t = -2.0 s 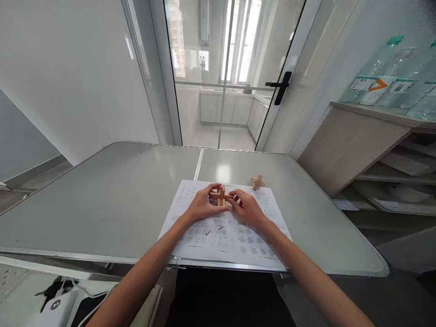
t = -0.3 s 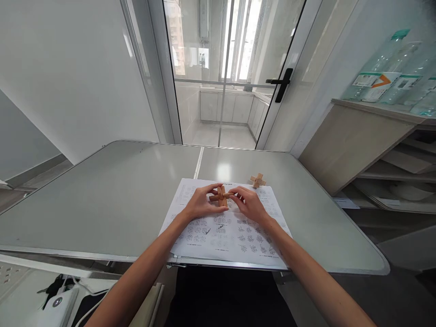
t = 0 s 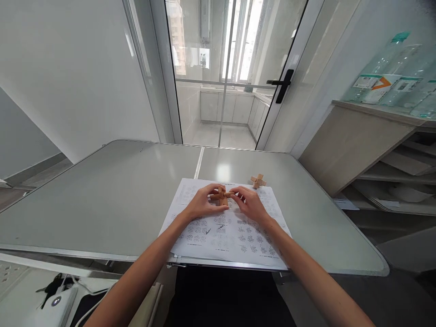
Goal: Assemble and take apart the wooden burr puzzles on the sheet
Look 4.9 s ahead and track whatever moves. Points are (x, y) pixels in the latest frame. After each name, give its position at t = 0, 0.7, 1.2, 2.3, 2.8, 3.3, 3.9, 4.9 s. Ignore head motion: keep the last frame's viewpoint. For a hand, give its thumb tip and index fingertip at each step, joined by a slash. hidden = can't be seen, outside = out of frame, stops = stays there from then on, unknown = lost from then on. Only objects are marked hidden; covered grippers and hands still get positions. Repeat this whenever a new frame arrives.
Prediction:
slotted wooden puzzle piece: (223, 194) (222, 198) (223, 194) (220, 194) (218, 192) (216, 187) (206, 182) (206, 187)
slotted wooden puzzle piece: (223, 198) (223, 202) (225, 193) (222, 193) (222, 191) (220, 198) (223, 194) (228, 187)
notched wooden puzzle piece: (222, 195) (226, 196) (226, 194) (225, 193) (226, 193) (226, 196) (225, 194) (230, 187)
left hand: (228, 208)/(226, 193) (225, 194)/(226, 195) (231, 213)/(226, 179) (227, 208)/(224, 180) (227, 198)/(219, 177) (221, 189)/(215, 174) (216, 187)/(202, 172) (215, 193)/(204, 177)
right hand: (231, 195)/(229, 196) (231, 195)/(228, 196) (233, 190)/(234, 195) (234, 190)/(235, 194) (234, 190)/(235, 194) (231, 193)/(232, 197) (234, 189)/(234, 194) (240, 184)/(240, 189)

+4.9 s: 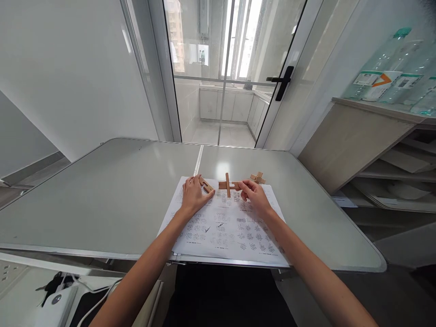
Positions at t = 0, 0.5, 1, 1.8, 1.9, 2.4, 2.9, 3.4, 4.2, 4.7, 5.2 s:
slotted wooden puzzle piece: (228, 185) (225, 187) (223, 192) stops
notched wooden puzzle piece: (229, 185) (227, 187) (225, 192) stops
left hand: (214, 191)/(203, 175) (224, 203)/(219, 173) (227, 210)/(224, 176) (225, 207)/(225, 181) (224, 207)/(225, 182) stops
right hand: (239, 182)/(239, 187) (237, 183)/(236, 189) (233, 187)/(233, 192) (232, 188)/(233, 193) (232, 188)/(233, 193) (234, 186)/(235, 191) stops

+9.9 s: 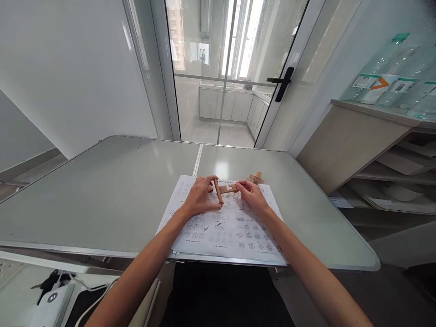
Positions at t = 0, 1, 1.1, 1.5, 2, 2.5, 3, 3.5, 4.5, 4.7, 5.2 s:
slotted wooden puzzle piece: hidden (207, 188) (207, 188) (211, 194) (211, 194) (213, 197) (208, 191) (196, 185) (187, 182) stops
slotted wooden puzzle piece: (218, 192) (208, 185) (209, 185) (214, 191) (214, 193) (215, 195) (210, 188) (198, 184) (189, 182) stops
notched wooden puzzle piece: (228, 189) (229, 187) (229, 187) (226, 189) (223, 193) (219, 196) (214, 191) (202, 186) (198, 182) stops
left hand: (221, 204)/(219, 181) (216, 192)/(206, 176) (216, 192)/(205, 177) (220, 201)/(215, 181) (220, 200)/(217, 181) (225, 208)/(221, 183) (220, 197)/(213, 181) (206, 185)/(193, 174) (215, 193)/(216, 190) (212, 191)/(213, 189) (215, 195)/(217, 194)
right hand: (236, 183)/(235, 187) (233, 185)/(237, 188) (233, 185)/(236, 188) (232, 188)/(232, 190) (230, 193)/(226, 193) (226, 199)/(219, 197) (231, 192)/(227, 194) (232, 192)/(228, 194) (230, 194)/(226, 196) (231, 195)/(226, 196) (231, 192)/(228, 193)

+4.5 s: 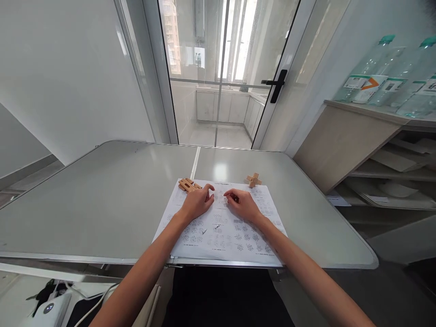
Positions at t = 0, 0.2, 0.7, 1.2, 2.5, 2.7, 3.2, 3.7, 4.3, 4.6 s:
assembled light wooden burr puzzle: (253, 180) (253, 180) (253, 180) (253, 180) (250, 177) (250, 176) (250, 177) (248, 178) (239, 181) (228, 191)
left hand: (213, 196)/(214, 192) (210, 194)/(211, 192) (213, 198)/(215, 196) (213, 198)/(215, 197) (213, 198)/(215, 198) (213, 198)/(215, 198) (213, 199)/(215, 198) (213, 199)/(215, 199) (219, 197)/(218, 194) (227, 208)/(224, 184)
right hand: (228, 196)/(224, 198) (228, 197)/(224, 198) (229, 194)/(225, 195) (253, 174)/(246, 181) (252, 179)/(256, 183) (252, 178)/(256, 183) (258, 174)/(257, 173) (258, 174)/(252, 174) (247, 175)/(247, 185) (237, 187)/(240, 197)

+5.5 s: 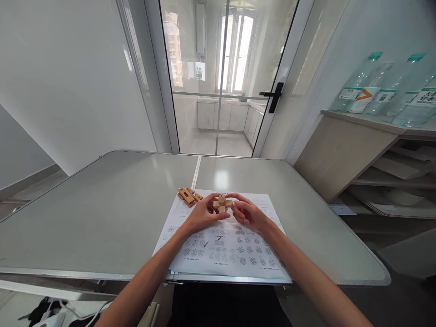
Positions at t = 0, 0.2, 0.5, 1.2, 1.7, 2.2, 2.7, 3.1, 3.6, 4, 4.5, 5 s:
left hand: (231, 217)/(225, 199) (230, 216)/(225, 198) (229, 214)/(223, 196) (228, 210)/(226, 193) (225, 208)/(224, 190) (227, 214)/(226, 191) (228, 215)/(226, 194) (230, 216)/(226, 195) (230, 217)/(227, 195) (229, 217)/(227, 195) stops
right hand: (234, 203)/(226, 198) (233, 202)/(225, 196) (230, 201)/(226, 200) (229, 204)/(228, 201) (233, 199)/(230, 198) (228, 210)/(225, 213) (227, 210)/(224, 212) (226, 209)/(233, 208) (227, 209)/(233, 208) (227, 209)/(233, 208) (227, 207)/(234, 206) (232, 205)/(223, 197)

